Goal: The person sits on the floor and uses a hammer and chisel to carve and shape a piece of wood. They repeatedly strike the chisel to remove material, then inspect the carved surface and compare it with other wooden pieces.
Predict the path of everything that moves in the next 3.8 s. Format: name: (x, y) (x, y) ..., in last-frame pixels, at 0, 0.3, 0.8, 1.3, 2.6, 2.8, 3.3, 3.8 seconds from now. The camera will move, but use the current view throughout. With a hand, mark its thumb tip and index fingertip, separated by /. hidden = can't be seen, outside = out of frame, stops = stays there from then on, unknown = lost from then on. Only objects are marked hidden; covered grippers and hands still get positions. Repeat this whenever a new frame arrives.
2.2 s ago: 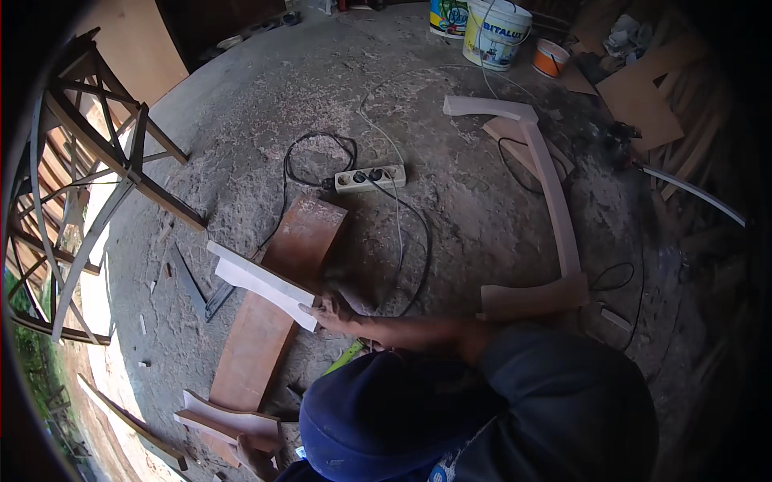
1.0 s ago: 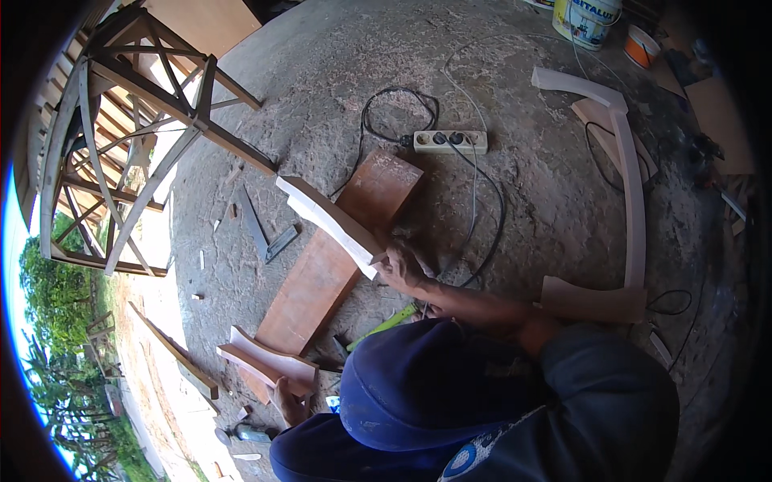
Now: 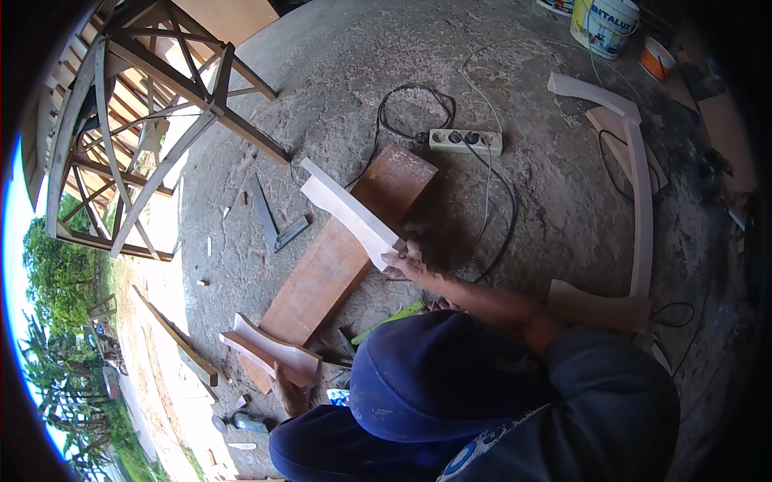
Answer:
curved L-section wooden leg: (351, 214) (346, 215) (337, 231) (339, 228) (330, 234) stops
left hand: (306, 376)/(276, 362) (313, 374)/(283, 359) (308, 366)/(283, 357) (293, 367)/(287, 361) (298, 359)/(284, 351) (298, 341)/(287, 335) (299, 334)/(290, 328) (294, 371)/(288, 363)
right hand: (386, 254)/(390, 254) (394, 256)/(392, 224) (391, 259)/(385, 230) (393, 257)/(391, 235) (381, 256)/(385, 241) (382, 257)/(385, 245) (378, 257)/(381, 246) (384, 256)/(378, 233)

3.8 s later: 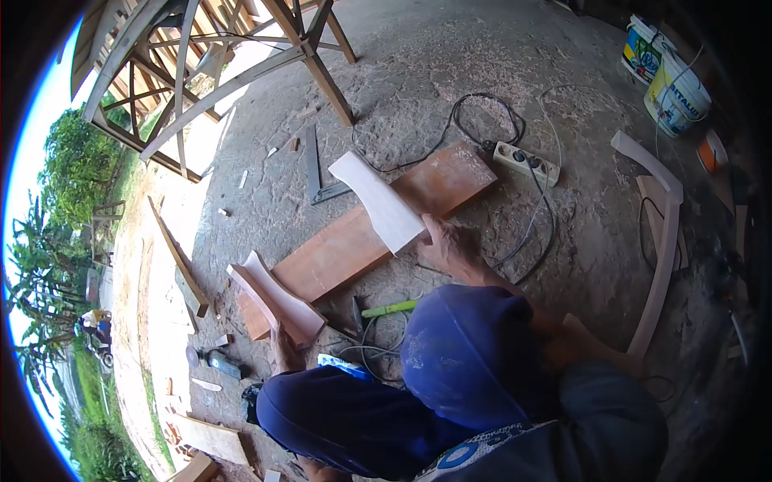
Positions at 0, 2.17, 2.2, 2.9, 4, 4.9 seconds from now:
curved L-section wooden leg: (380, 202) (280, 216) (284, 214) (332, 214) (334, 212) (339, 216)
curved L-section wooden leg: (275, 300) (279, 271) stops
left hand: (290, 328)/(286, 319) (291, 279)/(254, 253) (291, 277)/(265, 248) (333, 278)/(333, 258) (341, 277)/(337, 257) (350, 275)/(346, 258)
right hand: (422, 241)/(423, 218) (293, 232)/(280, 217) (304, 228)/(289, 212) (362, 216)/(348, 207) (361, 215)/(352, 204) (361, 221)/(353, 211)

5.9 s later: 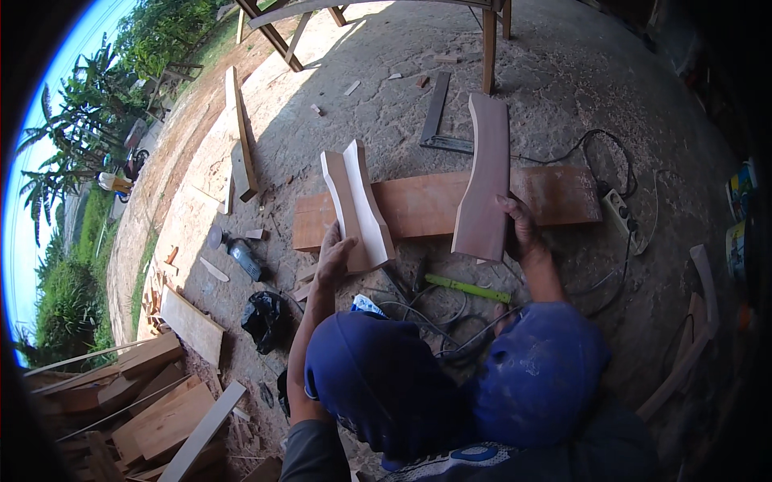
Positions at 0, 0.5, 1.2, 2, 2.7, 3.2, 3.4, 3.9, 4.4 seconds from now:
curved L-section wooden leg: (486, 176) (494, 173) (507, 171) (584, 182) (537, 146) (374, 164) (346, 195) (331, 206) (329, 206)
curved L-section wooden leg: (356, 206) (369, 207) (384, 206) (486, 194) (505, 135) (495, 175) (501, 176) (502, 175) (526, 176)
left hand: (357, 239)/(355, 216) (343, 239)/(339, 216) (354, 225)/(354, 206) (475, 155)/(485, 153) (505, 161)/(508, 172) (367, 202)/(359, 190) (341, 219)/(329, 213) (326, 238)/(318, 221) (321, 241)/(314, 223)
right hand: (502, 198)/(486, 187) (510, 196)/(493, 184) (524, 194)/(507, 182) (599, 204)/(579, 186) (555, 174)/(533, 151) (508, 185)/(516, 163) (515, 205)/(529, 181) (522, 215)/(533, 175) (543, 209)/(540, 183)

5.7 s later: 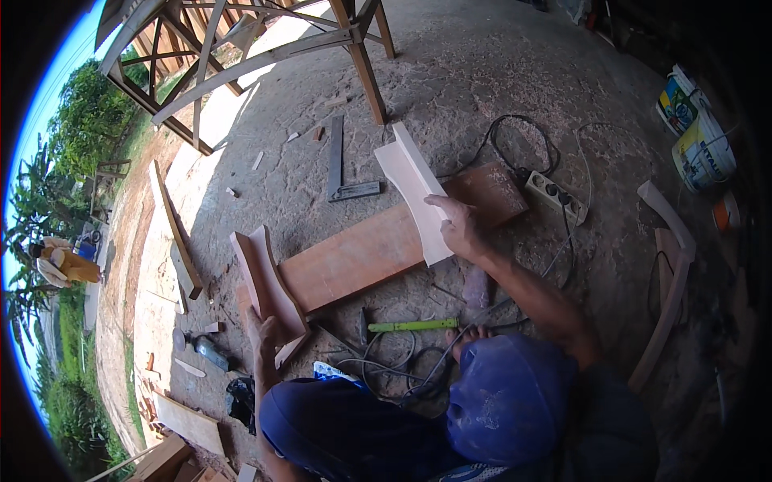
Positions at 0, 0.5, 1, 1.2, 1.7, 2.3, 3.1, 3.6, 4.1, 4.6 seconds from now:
curved L-section wooden leg: (267, 286) (270, 285) (262, 300) stops
curved L-section wooden leg: (417, 193) (422, 187) (435, 187) (438, 184) (418, 211) (404, 249) (392, 211) stops
long narrow wooden plank: hidden hidden outside outside outside outside outside outside (268, 473) (177, 464)
left hand: (270, 319)/(260, 305) (274, 319)/(263, 305) (260, 324)/(238, 323) (300, 350)/(278, 344) (363, 421)/(356, 415) outside outside (380, 466)/(360, 466) (339, 446)/(316, 441) (269, 431)/(298, 411)
right hand: (450, 222)/(431, 202) (459, 223)/(439, 189) (459, 214)/(455, 179) (457, 210)/(450, 176) (377, 223)/(348, 204) (349, 337)/(302, 337) (313, 391)/(298, 361) (212, 450)/(198, 386) (72, 327)/(79, 269) (30, 263)/(42, 187)

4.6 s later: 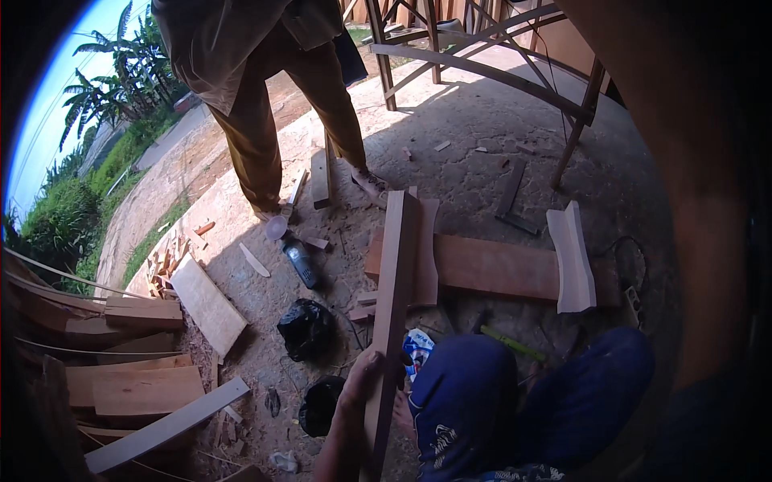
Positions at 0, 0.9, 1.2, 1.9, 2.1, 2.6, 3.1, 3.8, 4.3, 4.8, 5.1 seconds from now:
long narrow wooden plank: (390, 325) (474, 247) (502, 259) (442, 259) (440, 260) (485, 256) (519, 251) (514, 240) (462, 244) (377, 237) (248, 313)
left hand: (378, 359)/(403, 358) (460, 238)/(430, 195) (428, 227)/(415, 215) (390, 230)/(408, 224) (386, 233)/(406, 227) (413, 239)/(428, 228) (330, 275)/(360, 243) (344, 241)/(375, 224) (329, 226)/(347, 220) (230, 231)/(255, 198) (102, 337)/(122, 276)
right hand: (337, 6)/outside (537, 291)/(524, 253) (549, 296)/(534, 285) (541, 298)/(535, 282) (541, 298)/(534, 275) (536, 279)/(542, 237) (547, 252)/(535, 232) (560, 241)/(566, 196) (615, 291)/(622, 277) (609, 302)/(606, 289) (534, 305)/(522, 292)

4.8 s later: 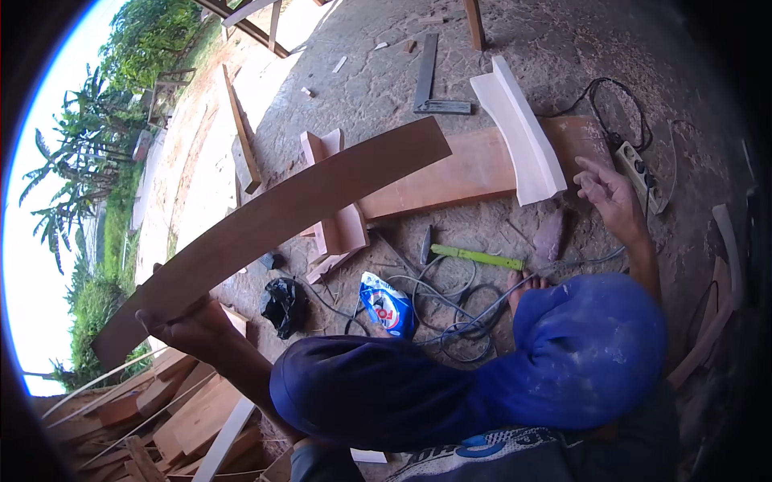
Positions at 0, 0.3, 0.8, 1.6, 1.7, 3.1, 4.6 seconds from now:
long narrow wooden plank: (265, 225) (210, 338) (233, 374) (243, 349) (246, 348) (312, 301) (340, 298)
blue and white glue pouch: (386, 306) (386, 306) (395, 304) (360, 291) (357, 290) (367, 267) (472, 259)
left hand: (142, 317)/(147, 280) (125, 416)/(120, 376) (178, 406)/(183, 389) (224, 362)/(226, 357) (221, 365)/(228, 354) (413, 290)/(408, 252) (335, 277)/(308, 289)
right hand: (583, 183)/(577, 163) (443, 234)/(430, 216) (384, 300)/(396, 274) (356, 298)/(361, 291) (353, 296)/(358, 290) (373, 282)/(377, 271) (465, 254)/(472, 238)

